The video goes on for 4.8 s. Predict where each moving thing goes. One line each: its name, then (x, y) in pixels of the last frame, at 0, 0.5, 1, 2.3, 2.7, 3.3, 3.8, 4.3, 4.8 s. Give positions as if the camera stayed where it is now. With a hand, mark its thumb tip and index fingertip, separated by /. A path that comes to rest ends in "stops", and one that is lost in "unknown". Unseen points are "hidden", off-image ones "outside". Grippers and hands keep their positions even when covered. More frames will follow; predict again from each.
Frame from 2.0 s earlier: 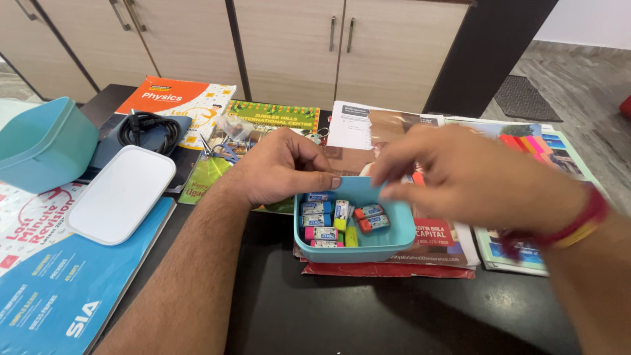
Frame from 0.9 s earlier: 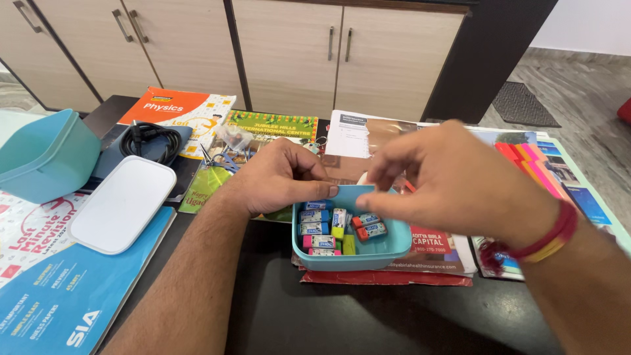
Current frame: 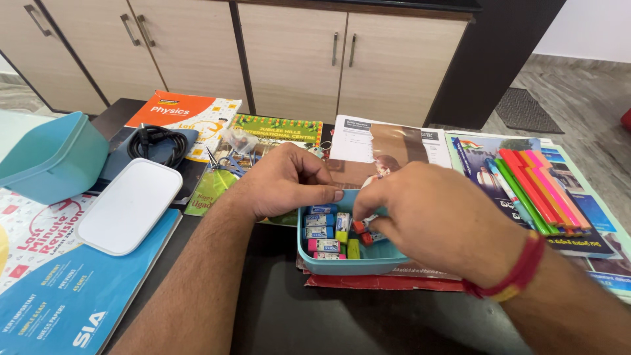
white plastic lid: (130, 206) (130, 206) (130, 206) (130, 206) (130, 206) (130, 206) (107, 214) (148, 186) (317, 219)
small orange eraser: (355, 223) (356, 222) (422, 193) (376, 232) stops
left hand: (338, 198)/(330, 199) (337, 198)/(330, 199) (339, 197)/(330, 200) (337, 198)/(329, 200) (322, 151)/(312, 166) (309, 144)/(304, 156) (193, 185)/(171, 167) (163, 217)/(144, 193) (274, 188)/(292, 169)
right hand: (373, 224)/(362, 220) (377, 226)/(373, 218) (425, 189)/(422, 174) (385, 196)/(377, 188) (389, 188)/(388, 185) (388, 182)/(385, 182) (388, 180)/(385, 180) (401, 187)/(378, 191) (417, 199)/(397, 207)

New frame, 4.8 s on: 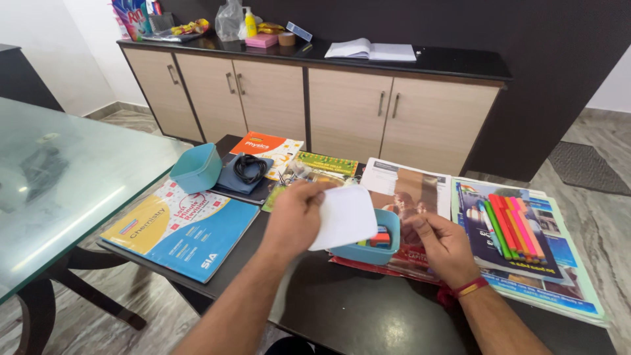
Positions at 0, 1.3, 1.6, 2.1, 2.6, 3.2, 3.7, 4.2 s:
light blue plastic box of erasers: (373, 242) (373, 242) (373, 242) (361, 252) (364, 253) (378, 278) (407, 330) outside
white plastic lid: (341, 217) (373, 234) (372, 232) (367, 231) (370, 229) (381, 263) (408, 306) (412, 332)
left hand: (319, 198)/(331, 188) (365, 212)/(368, 207) (368, 212)/(376, 206) (360, 208)/(372, 205) (358, 207)/(358, 200) (358, 245)/(363, 225) (394, 314)/(378, 261) (382, 347)/(356, 300)
right hand: (414, 220)/(403, 225) (379, 256)/(383, 210) (374, 250)/(379, 209) (368, 265)/(383, 206) (372, 250)/(385, 208) (379, 295)/(390, 231) (426, 349)/(435, 288) outside/(479, 325)

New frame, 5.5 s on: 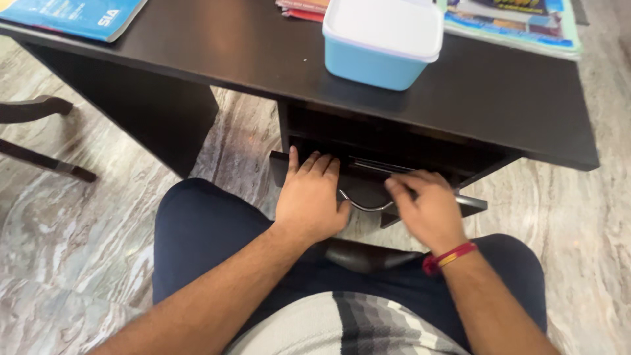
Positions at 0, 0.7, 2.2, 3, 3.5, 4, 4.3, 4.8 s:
light blue plastic box of erasers: (379, 54) (379, 54) (386, 88) (404, 217) (397, 203) (401, 203) (399, 204) (405, 194)
white plastic lid: (383, 22) (383, 22) (393, 58) (407, 203) (403, 185) (407, 188) (402, 187) (409, 181)
dark desk drawer with metal handle: (373, 187) (365, 218) (367, 234) stops
left hand: (345, 203)/(331, 161) (339, 202)/(331, 202) (355, 77)/(351, 51) (364, 196)/(366, 184) (375, 184)/(374, 177) (381, 197)/(374, 178) (376, 205)/(370, 182) (362, 210)/(380, 177)
right hand: (390, 184)/(394, 177) (406, 209)/(405, 216) (397, 119)/(414, 43) (409, 243)/(434, 184) (410, 212)/(425, 190) (412, 217)/(431, 191) (409, 215)/(426, 191) (426, 200)/(432, 186)

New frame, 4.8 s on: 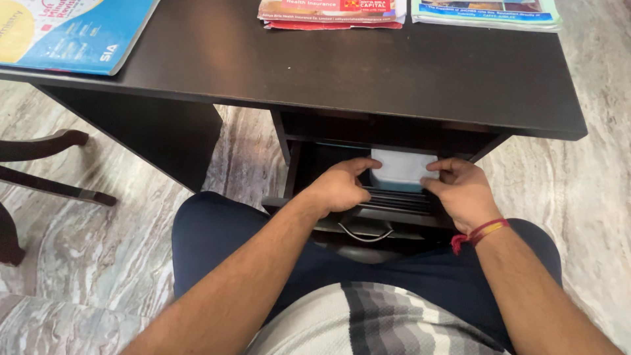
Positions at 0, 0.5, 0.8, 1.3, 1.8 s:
left hand: (361, 199)/(376, 165) (357, 188)/(369, 163) (359, 197)/(377, 169) (365, 201)/(382, 162) (352, 192)/(373, 150)
right hand: (424, 182)/(429, 167) (424, 181)/(428, 168) (413, 190)/(419, 195) (398, 194)/(401, 183) (398, 195)/(402, 181)

